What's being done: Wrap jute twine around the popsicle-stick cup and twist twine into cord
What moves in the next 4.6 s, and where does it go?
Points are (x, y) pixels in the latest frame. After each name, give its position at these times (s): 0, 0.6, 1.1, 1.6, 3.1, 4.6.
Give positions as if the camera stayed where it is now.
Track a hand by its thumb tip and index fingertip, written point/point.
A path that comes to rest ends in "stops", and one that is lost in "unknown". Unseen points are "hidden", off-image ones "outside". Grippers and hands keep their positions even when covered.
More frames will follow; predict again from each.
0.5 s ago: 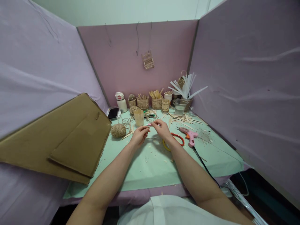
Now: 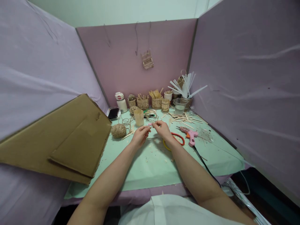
length of twisted jute twine: (150, 128) (149, 127) (150, 128) (153, 127) (148, 127) (156, 128)
right hand: (153, 123)/(153, 127) (153, 122)/(151, 123) (153, 123)/(152, 125) (160, 120)/(158, 122) (150, 125)/(149, 126) (158, 119)/(159, 122)

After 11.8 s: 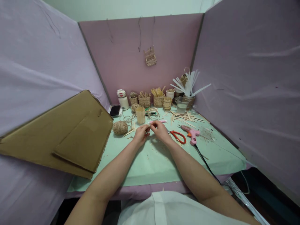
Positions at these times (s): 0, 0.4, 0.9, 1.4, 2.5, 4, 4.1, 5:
length of twisted jute twine: (150, 126) (150, 125) (155, 126) (155, 125) (145, 115) (140, 115) stops
left hand: (151, 125)/(149, 128) (151, 125)/(151, 126) (154, 128)/(154, 131) (153, 127)/(153, 128) (132, 118)/(132, 119) (132, 114)/(132, 115) (133, 115)/(134, 116) (137, 118)/(139, 118)
right hand: (151, 125)/(151, 126) (151, 124)/(151, 127) (157, 121)/(156, 123) (159, 119)/(158, 119) (160, 112)/(158, 114) (149, 114)/(148, 115) unknown

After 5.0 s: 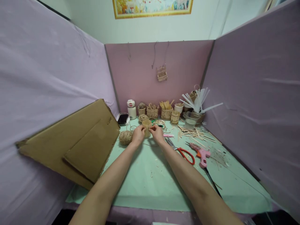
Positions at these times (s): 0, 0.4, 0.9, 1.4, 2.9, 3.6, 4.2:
length of twisted jute twine: (147, 129) (147, 130) (147, 130) (148, 130) (160, 155) (155, 154) (155, 155)
left hand: (144, 129)/(146, 130) (145, 130)/(147, 130) (146, 130)/(148, 129) (146, 130)/(148, 129) (144, 128)/(145, 130) (158, 138)/(157, 137) (161, 139)/(160, 138)
right hand: (149, 129)/(149, 129) (149, 129)/(148, 130) (148, 130)/(148, 129) (148, 130)/(147, 129) (161, 130)/(159, 128) (163, 132)/(160, 131) (161, 133)/(162, 135)

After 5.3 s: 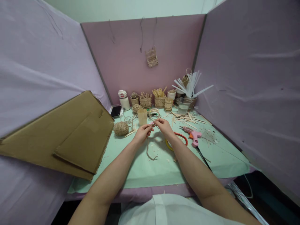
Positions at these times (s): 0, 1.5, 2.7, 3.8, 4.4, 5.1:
length of twisted jute twine: (148, 143) (147, 143) (145, 146) (145, 146) (144, 147) (143, 149)

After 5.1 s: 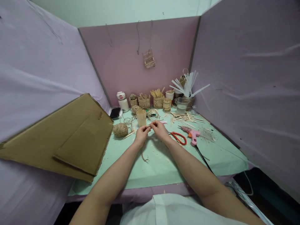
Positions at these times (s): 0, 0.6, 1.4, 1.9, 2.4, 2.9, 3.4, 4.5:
length of twisted jute twine: (143, 149) (143, 149) (142, 149) (141, 150) (140, 151) (139, 152) stops

